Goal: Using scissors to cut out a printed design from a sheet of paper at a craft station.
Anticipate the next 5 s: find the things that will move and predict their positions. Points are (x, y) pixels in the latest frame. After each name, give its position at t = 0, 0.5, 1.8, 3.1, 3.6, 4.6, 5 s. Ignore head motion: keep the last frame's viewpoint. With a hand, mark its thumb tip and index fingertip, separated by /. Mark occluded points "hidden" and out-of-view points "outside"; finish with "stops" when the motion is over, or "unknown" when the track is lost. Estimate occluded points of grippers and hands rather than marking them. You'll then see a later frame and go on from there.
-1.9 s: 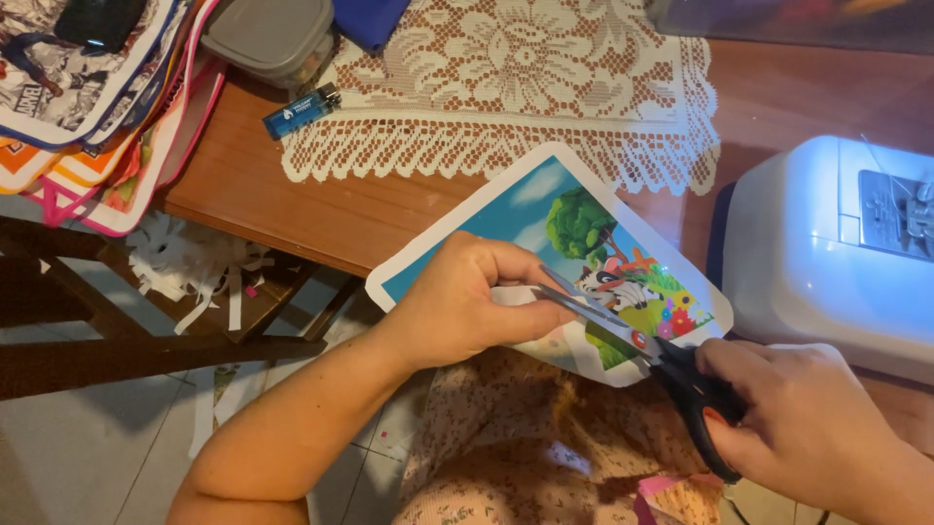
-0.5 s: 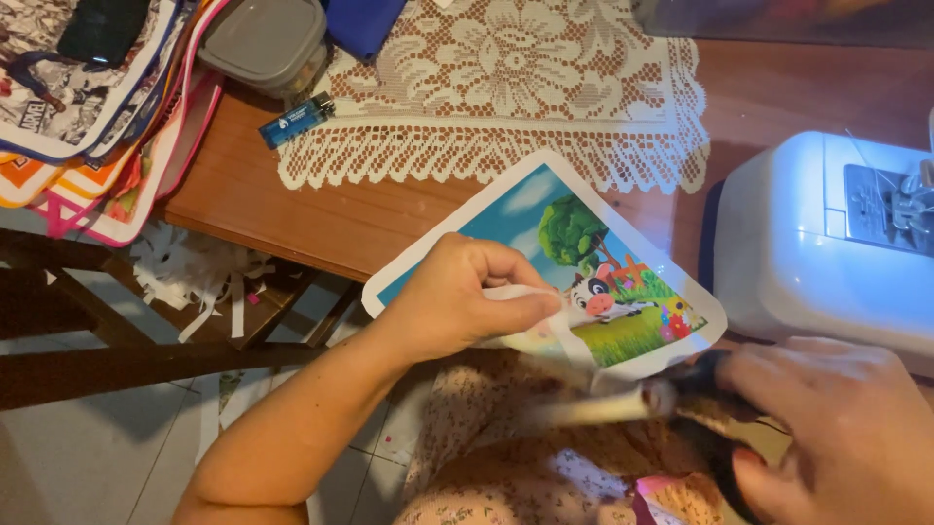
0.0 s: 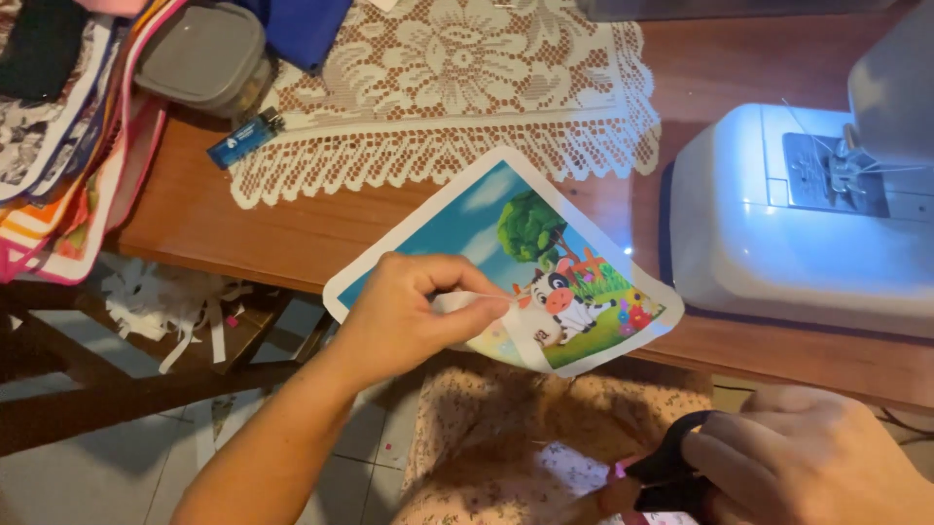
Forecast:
printed cartoon cow sheet with white border: (506, 267) (492, 235) (482, 212) stops
black-handled scissors: (625, 489) (638, 470) (692, 448) (716, 434) (694, 431) (627, 423) (591, 407)
left hand: (502, 303)/(501, 310) (485, 259)/(518, 195) (520, 292)/(509, 256) (448, 334)/(454, 331) (428, 325)/(450, 356) (428, 340)/(458, 360) (462, 354)/(463, 374)
right hand: (691, 468)/(725, 470) (729, 494)/(713, 429) (741, 460)/(734, 422) (756, 482)/(740, 407) (693, 475)/(726, 426) (638, 478)/(619, 421) (601, 456)/(596, 439)

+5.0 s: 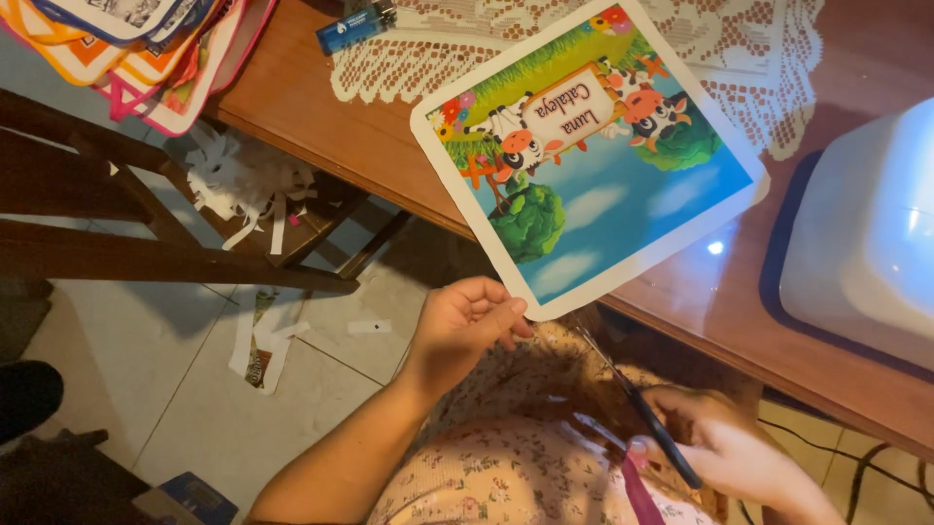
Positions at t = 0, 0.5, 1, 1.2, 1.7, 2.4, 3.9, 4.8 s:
printed cartoon cow sheet with white border: (587, 156) (585, 161) (588, 164) (590, 162) (591, 161) (587, 164) (582, 163) (581, 177)
black-handled scissors: (632, 394) (618, 390) (624, 394) (611, 394) (573, 377) (567, 374) (569, 373) (564, 363)
left hand: (524, 304)/(520, 324) (529, 311)/(514, 328) (523, 310)/(513, 327) (517, 310)/(517, 328) (530, 314)/(521, 324) (528, 316)/(521, 326) (524, 326)/(521, 337) (537, 342)/(529, 355)
right hand: (632, 443)/(627, 426) (621, 452)/(616, 415) (627, 453)/(620, 416) (616, 453)/(612, 428) (565, 432)/(599, 436) (557, 427)/(603, 430) (560, 422)/(614, 435) (562, 424)/(606, 433)

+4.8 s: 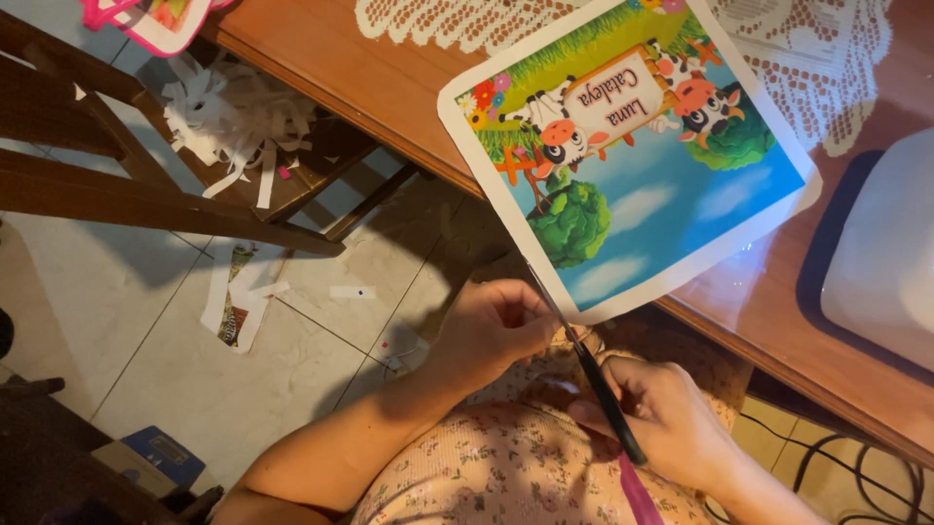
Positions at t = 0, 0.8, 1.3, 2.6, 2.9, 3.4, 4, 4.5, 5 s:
printed cartoon cow sheet with white border: (626, 150) (625, 156) (620, 161) (623, 173) (621, 175) (623, 179) (618, 183) stops
left hand: (558, 322)/(548, 335) (562, 340)/(542, 345) (560, 349)/(550, 357) (579, 366)/(562, 376) (577, 367)/(547, 381) (582, 371)/(554, 382) (587, 369)/(556, 381) (592, 373)/(548, 388) (593, 376)/(538, 385)
right hand: (570, 407)/(616, 419) (583, 412)/(638, 422) (586, 415)/(656, 420) (589, 420)/(656, 426) (586, 417)/(652, 421) (582, 414)/(632, 419) (578, 410)/(637, 414) (579, 406)/(631, 419) (568, 393)/(628, 408)

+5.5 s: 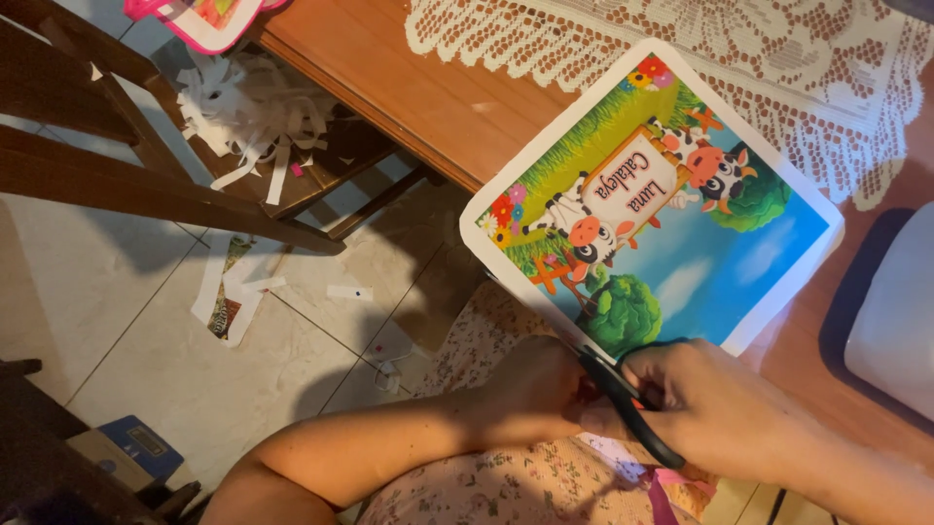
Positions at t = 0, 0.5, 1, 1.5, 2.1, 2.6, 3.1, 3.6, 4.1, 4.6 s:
printed cartoon cow sheet with white border: (649, 216) (646, 215) (646, 214) (649, 216) (652, 211) (647, 211) (642, 214) (639, 219) (634, 221) (659, 198)
black-handled scissors: (579, 351) (573, 348) (571, 345) (563, 340) (558, 328) (545, 321) (532, 315) (522, 313) (518, 311) (584, 318)
left hand: (597, 407)/(565, 408) (607, 405)/(563, 408) (613, 410)/(571, 403) (619, 406)/(595, 405) (622, 392)/(604, 393) (646, 404)/(634, 410) (626, 392)/(592, 396) (613, 402)/(604, 405) (599, 395)/(580, 400) (439, 281)/(431, 285)
right hand: (578, 418)/(653, 431) (578, 418)/(641, 429) (578, 412)/(640, 425) (574, 405)/(634, 421) (571, 396)/(633, 406) (559, 393)/(625, 394) (551, 380)/(635, 375) (540, 377)/(620, 370) (538, 375)/(608, 375) (609, 398)/(663, 389)

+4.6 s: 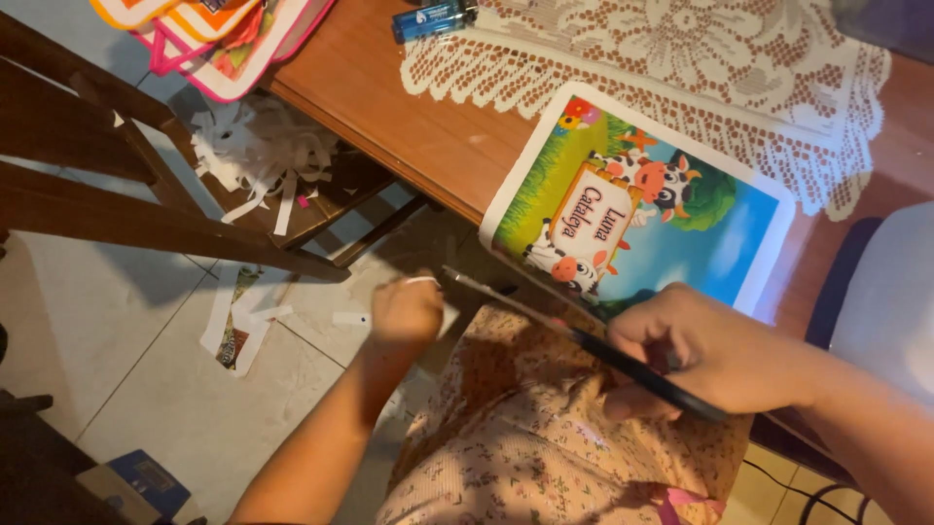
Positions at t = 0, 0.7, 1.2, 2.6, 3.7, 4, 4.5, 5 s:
printed cartoon cow sheet with white border: (636, 222) (636, 222) (640, 184) (633, 192) (653, 201) (651, 197) (660, 186) (618, 198)
black-handled scissors: (574, 335) (674, 157) (689, 231) (641, 270) outside outside outside outside
left hand: (441, 306)/(433, 310) (495, 258)/(494, 241) (576, 246)/(591, 234) (582, 246)/(607, 246) (661, 325)/(658, 249) (630, 339)/(638, 282) (681, 261)/(696, 225) (745, 171)/(765, 121)
right hand: (601, 411)/(651, 400) (655, 225)/(711, 233) (668, 308)/(707, 299) (655, 339)/(731, 327) (802, 43)/(835, 54) (793, 8)/outside outside outside

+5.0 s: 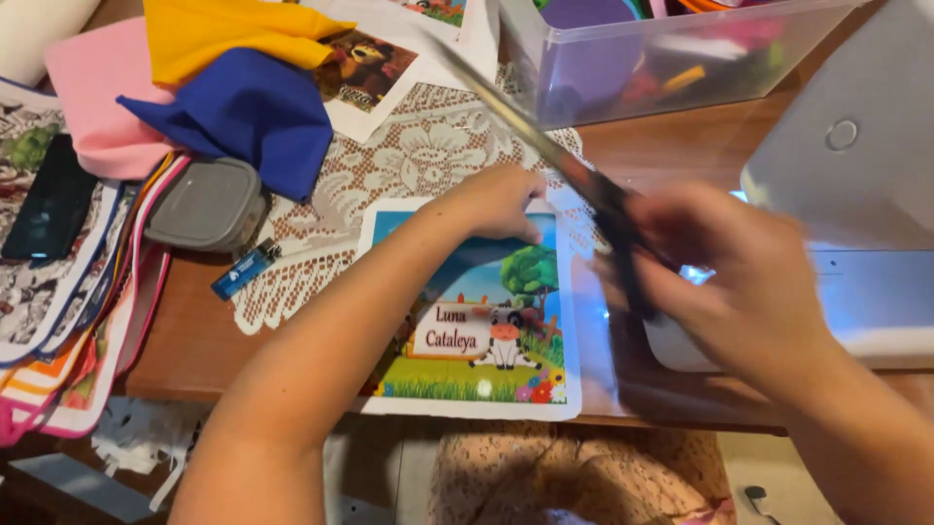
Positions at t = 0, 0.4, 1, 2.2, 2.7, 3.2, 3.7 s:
black-handled scissors: (584, 182) (600, 208) (557, 215) (558, 222) (566, 227) (520, 190) (529, 141)
left hand: (539, 242)/(528, 205) (518, 206)/(512, 216) (495, 202)/(506, 192) (495, 206)/(505, 199) (494, 215)/(495, 214) (490, 204)/(495, 184) (496, 224)/(496, 195)
right hand: (610, 262)/(627, 234) (602, 297)/(611, 278) (570, 286)/(618, 263) (601, 281)/(637, 264) (626, 276)/(644, 262) (579, 241)/(594, 222) (576, 162)/(566, 146)

